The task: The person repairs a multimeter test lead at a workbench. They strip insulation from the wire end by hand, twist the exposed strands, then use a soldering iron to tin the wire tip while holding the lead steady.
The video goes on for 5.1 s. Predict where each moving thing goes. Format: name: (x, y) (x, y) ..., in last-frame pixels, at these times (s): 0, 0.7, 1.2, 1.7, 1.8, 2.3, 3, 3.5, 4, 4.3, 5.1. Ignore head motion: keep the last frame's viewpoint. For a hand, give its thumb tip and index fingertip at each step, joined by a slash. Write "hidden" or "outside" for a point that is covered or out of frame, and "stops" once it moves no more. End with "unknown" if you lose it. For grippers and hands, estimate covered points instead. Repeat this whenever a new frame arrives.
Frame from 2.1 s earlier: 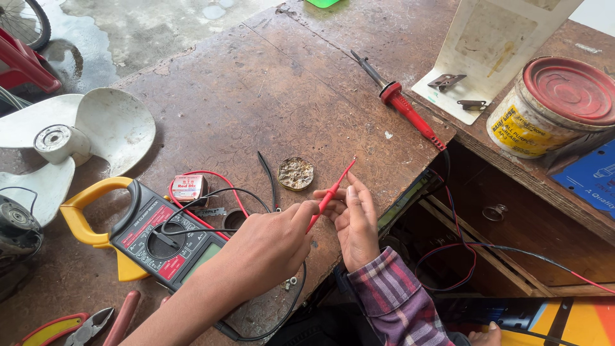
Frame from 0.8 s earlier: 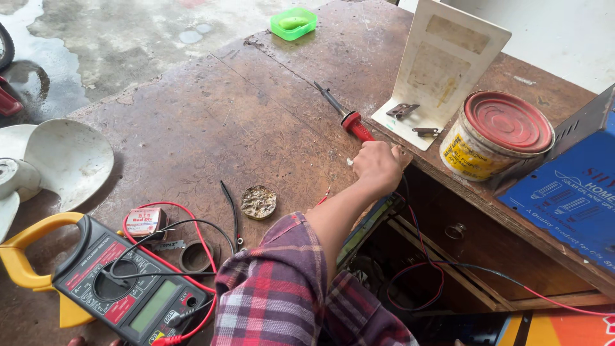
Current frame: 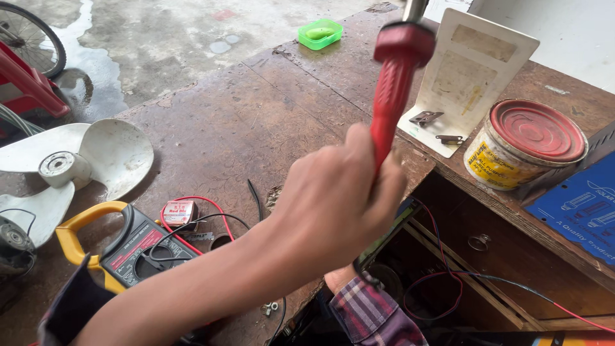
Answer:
red-handled soldering iron: (402, 50) (336, 224) (262, 177) (257, 245) (258, 237) (252, 239) (252, 203) (240, 137) (257, 170) (255, 200) (260, 244)
red multimeter test lead: (223, 216) (293, 261) (306, 264) (303, 264) (304, 264) (303, 266) (302, 267) (303, 275) (303, 283) (301, 282) (297, 283)
left hand: (395, 161)/(365, 169) (293, 310)/(281, 263) (246, 254)/(232, 221) (228, 300)/(216, 289) (231, 290)/(217, 268) (229, 288)/(217, 267) (229, 269)/(211, 266) (214, 221)/(203, 182) (235, 230)/(222, 204) (236, 254)/(221, 250) (228, 293)/(227, 272)
right hand: (332, 209)/(344, 197) (339, 217)/(330, 208) (336, 224)/(334, 219) (335, 217)/(335, 212) (336, 218)/(335, 213) (334, 216)/(333, 212) (331, 218)/(328, 215) (322, 217)/(319, 221) (313, 222)/(311, 226) stops

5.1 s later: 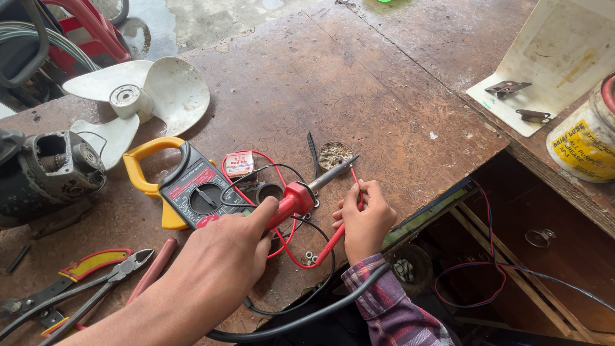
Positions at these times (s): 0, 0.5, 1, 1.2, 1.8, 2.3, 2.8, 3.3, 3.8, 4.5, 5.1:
left hand: (262, 239)/(263, 219) (254, 242)/(257, 221) (248, 243)/(257, 221) (247, 243)/(260, 218) (245, 248)/(265, 202) (243, 247)/(269, 199) (244, 249)/(269, 201) (242, 249)/(264, 204) (243, 252)/(269, 206) (247, 256)/(271, 212) (251, 253)/(267, 219)

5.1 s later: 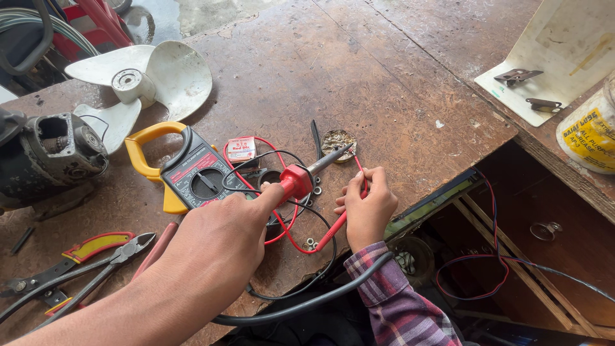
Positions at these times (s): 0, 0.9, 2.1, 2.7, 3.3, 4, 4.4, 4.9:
red-handled soldering iron: (296, 182) (308, 193) (314, 192) (312, 188) (304, 191) (310, 198) stops
red multimeter test lead: (332, 232) (328, 239) stops
left hand: (251, 230)/(267, 196) (251, 242)/(289, 196) (258, 235)/(290, 197) (251, 242)/(291, 188) (252, 238)/(284, 187) (249, 249)/(289, 200) (249, 245)/(285, 198) (256, 243)/(282, 203)
right hand: (356, 174)/(355, 179) (360, 182)/(361, 189) (361, 183)/(364, 189) (359, 183)/(361, 190) stops

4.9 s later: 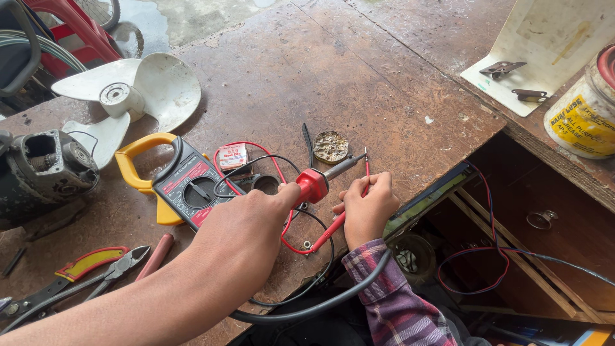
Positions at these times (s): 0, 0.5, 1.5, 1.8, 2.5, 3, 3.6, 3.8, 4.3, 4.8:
left hand: (261, 236)/(285, 195) (264, 235)/(291, 192) (264, 243)/(292, 194) (265, 245)/(293, 195) (265, 245)/(291, 196) (267, 244)/(291, 199) (266, 244)/(289, 198) (267, 242)/(291, 196) stops

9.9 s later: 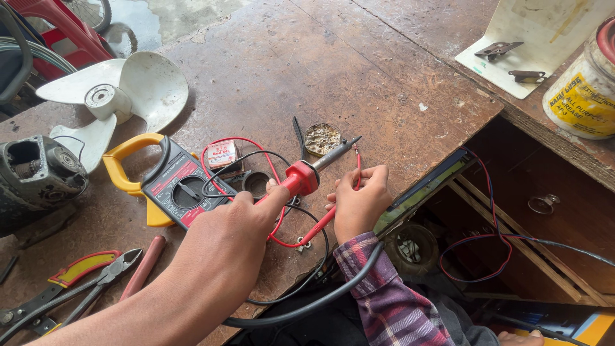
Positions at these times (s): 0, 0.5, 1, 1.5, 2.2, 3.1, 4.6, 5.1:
left hand: (249, 240)/(272, 182) (251, 244)/(274, 191) (249, 246)/(273, 200) (249, 243)/(274, 194) (260, 237)/(280, 198) (252, 244)/(272, 194) (260, 233)/(272, 202) (261, 229)/(267, 200)

